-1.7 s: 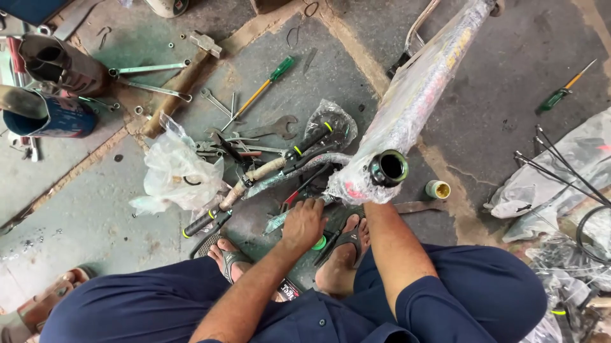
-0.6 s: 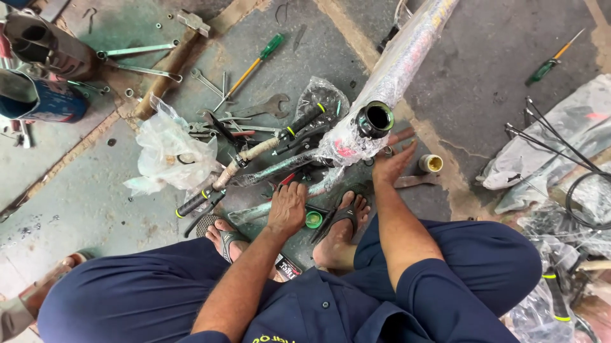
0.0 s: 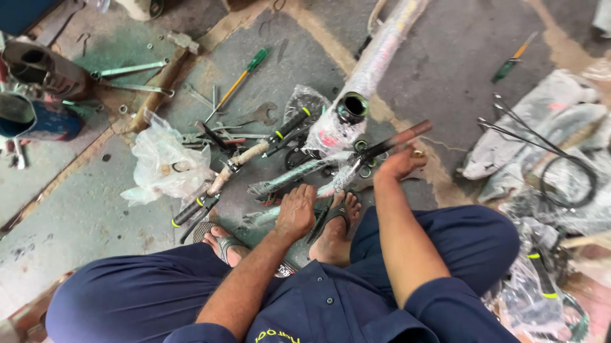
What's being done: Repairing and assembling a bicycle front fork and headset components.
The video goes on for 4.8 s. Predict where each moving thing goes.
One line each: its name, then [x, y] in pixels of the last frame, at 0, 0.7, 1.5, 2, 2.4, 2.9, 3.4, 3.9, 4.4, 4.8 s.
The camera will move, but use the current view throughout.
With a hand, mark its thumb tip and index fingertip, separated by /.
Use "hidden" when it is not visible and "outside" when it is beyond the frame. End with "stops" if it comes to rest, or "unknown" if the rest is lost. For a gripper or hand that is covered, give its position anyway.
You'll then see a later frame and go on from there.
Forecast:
plastic-wrapped bicycle front fork: [351, 164] [231, 276] [181, 160] [205, 184] [215, 180] [212, 179] [201, 179] [198, 178] [201, 178] [199, 183]
left hand: [310, 205]/[313, 195] outside/[234, 254] [199, 158]/[196, 150] [228, 208]/[212, 197] [240, 210]/[221, 195] [239, 203]/[220, 192] [226, 196]/[208, 189] [221, 200]/[206, 192] [227, 203]/[211, 189] [228, 202]/[206, 191]
right hand: [414, 144]/[426, 151] [307, 236]/[351, 181] [276, 300]/[247, 203] [229, 272]/[200, 223] [246, 265]/[222, 218] [232, 307]/[217, 240] [229, 270]/[210, 215] [223, 266]/[194, 248] [234, 278]/[197, 226] [243, 288]/[221, 245]

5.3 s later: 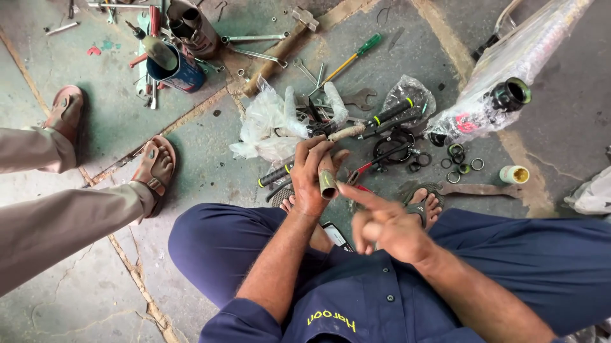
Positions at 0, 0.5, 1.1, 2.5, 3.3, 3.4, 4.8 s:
plastic-wrapped bicycle front fork: [320, 133] [328, 112] [322, 112] [341, 146] [338, 144] [336, 142] [332, 145]
left hand: [344, 154]/[330, 141] [332, 136]/[337, 131] [321, 125]/[310, 121] [348, 173]/[343, 157] [348, 168]/[339, 151] [348, 170]/[338, 153] [336, 163]/[323, 148]
right hand: [364, 228]/[346, 185] [432, 206]/[429, 192] [504, 181]/[516, 178] [338, 222]/[330, 172] [344, 235]/[346, 177] [345, 229]/[352, 168] [338, 215]/[351, 160]

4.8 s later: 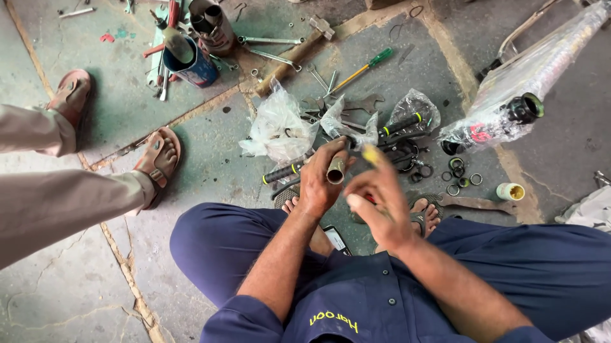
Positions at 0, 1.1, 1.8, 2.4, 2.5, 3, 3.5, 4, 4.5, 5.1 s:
plastic-wrapped bicycle front fork: [347, 142] [340, 131] [392, 144] [404, 146] [403, 146] [403, 140] [389, 136] [391, 134] [404, 103] [396, 87]
left hand: [350, 160]/[339, 143] [354, 149]/[336, 141] [411, 171]/[405, 161] [415, 174]/[421, 166] [415, 174]/[421, 164] [408, 167]/[420, 151] [408, 162]/[423, 143] [413, 160]/[423, 148] [404, 129]/[418, 113] [408, 118]/[421, 96]
right hand: [353, 208]/[370, 155] [348, 232]/[369, 168] [404, 226]/[417, 198] [423, 229]/[433, 195] [421, 224]/[429, 199] [440, 215]/[437, 192] [431, 228]/[444, 192] [432, 218]/[457, 195] [518, 205]/[523, 191] [470, 179]/[486, 164]

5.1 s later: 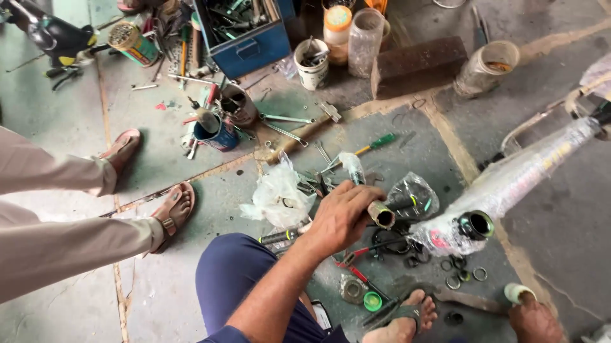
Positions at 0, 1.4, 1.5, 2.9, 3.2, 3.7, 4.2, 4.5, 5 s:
plastic-wrapped bicycle front fork: [359, 183] [347, 221] [351, 222] [353, 232] [356, 232] [364, 241] [368, 237] stops
left hand: [371, 212]/[380, 195] [375, 254]/[390, 242] [377, 261]/[392, 248] [380, 277]/[396, 260] [384, 273]/[395, 257] [390, 291]/[403, 268] [392, 282]/[411, 266] [390, 289]/[411, 270] [389, 282]/[410, 270]
right hand: [479, 271]/[498, 257] [393, 327]/[391, 296] [403, 326]/[375, 282] outside/[473, 309] outside/[449, 326] outside/[464, 300] outside/[431, 303] outside/[439, 297] outside/[416, 306]

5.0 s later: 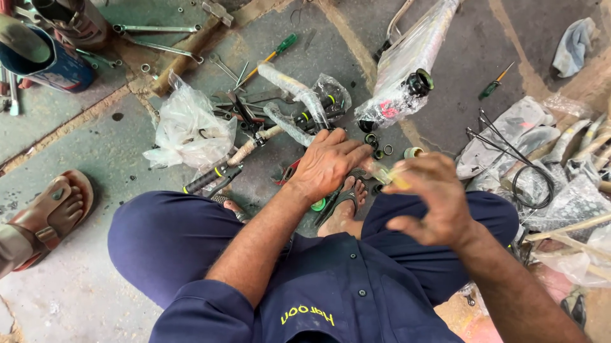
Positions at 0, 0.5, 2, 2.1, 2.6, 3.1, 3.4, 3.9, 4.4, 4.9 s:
plastic-wrapped bicycle front fork: [321, 131] [319, 127] [331, 117] [328, 116] [303, 112] [304, 114] [292, 118] [282, 110] [301, 110] [298, 110]
left hand: [352, 166]/[368, 149] [358, 158]/[369, 140] [342, 161]/[358, 145] [344, 147]/[358, 136] [342, 140]/[348, 128] [346, 133]/[351, 115] [337, 137]/[349, 121] [310, 124]/[310, 112] [341, 125]/[343, 103] [339, 131]/[344, 107]
right hand: [385, 224]/[395, 167] [434, 201]/[430, 155] [363, 216]/[359, 161] [372, 203]/[361, 153] [398, 195]/[395, 147] [437, 187]/[414, 153] [352, 197]/[400, 144] [328, 194]/[348, 157] [373, 224]/[415, 149] [328, 179]/[384, 130]

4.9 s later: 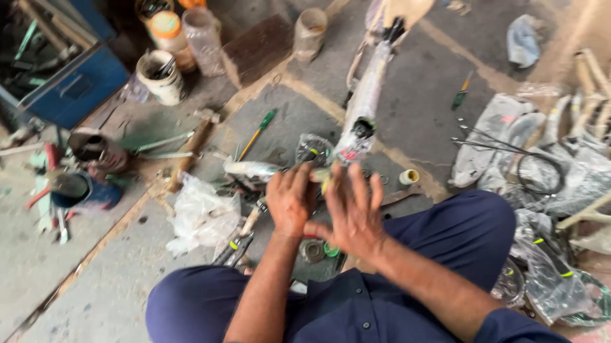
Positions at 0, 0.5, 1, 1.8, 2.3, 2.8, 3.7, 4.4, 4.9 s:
plastic-wrapped bicycle front fork: [279, 173] [275, 171] [239, 168] [222, 147] [222, 150] [223, 145] stops
small dark headset bearing ring: hidden hidden hidden hidden hidden hidden hidden [366, 197] [331, 194]
left hand: [313, 182]/[309, 163] [310, 175]/[305, 159] [268, 165]/[254, 150] [193, 157]/[187, 154] [230, 152]/[222, 150] [336, 214]/[331, 207] [370, 185]/[369, 181] [365, 191]/[367, 197] [330, 205]/[328, 182]
right hand: [312, 224]/[344, 172] [349, 251]/[361, 179] [386, 238]/[426, 185] [541, 252]/[549, 189] [428, 192]/[513, 136] [476, 140]/[527, 123] [541, 128]/[494, 104] [516, 134]/[484, 107] [353, 202]/[346, 182]

